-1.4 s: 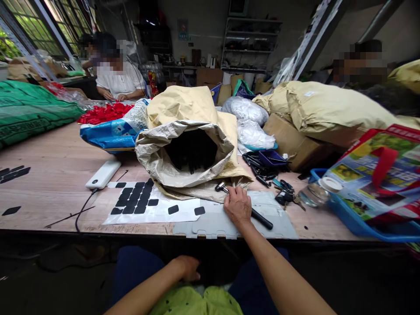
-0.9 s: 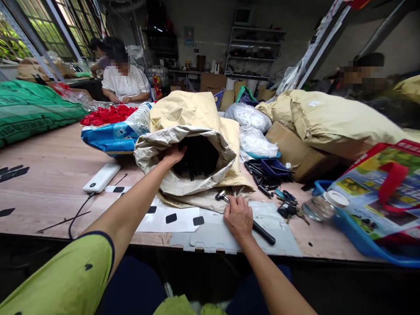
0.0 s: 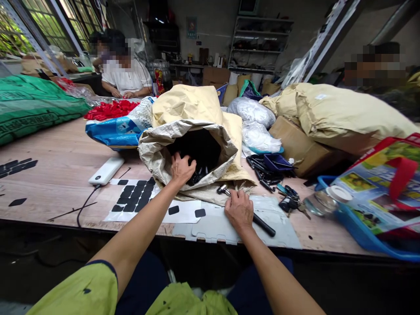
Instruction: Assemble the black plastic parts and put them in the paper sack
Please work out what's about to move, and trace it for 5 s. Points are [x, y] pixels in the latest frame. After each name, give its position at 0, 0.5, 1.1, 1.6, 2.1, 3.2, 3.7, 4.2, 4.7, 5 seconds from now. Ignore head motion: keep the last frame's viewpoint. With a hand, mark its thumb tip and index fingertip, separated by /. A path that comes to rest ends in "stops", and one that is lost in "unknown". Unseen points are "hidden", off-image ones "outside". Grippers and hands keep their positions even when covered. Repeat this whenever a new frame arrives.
small hammer with black handle: [247, 211] [247, 211] [247, 212] [232, 222] [230, 228] [248, 208] stops
black plastic part: hidden [205, 158] [203, 204] [203, 204] [202, 202] [205, 200] hidden hidden hidden hidden
left hand: [189, 160]/[186, 160] [203, 166]/[200, 165] [197, 208]/[195, 203] [197, 207]/[196, 202] [197, 207]/[195, 203] [197, 204]/[197, 206] [196, 273]/[198, 266] unknown
right hand: [225, 200]/[225, 194] [224, 200]/[224, 193] [226, 198]/[228, 196] [218, 210]/[214, 201] [210, 212]/[205, 201] [226, 197]/[226, 193] stops

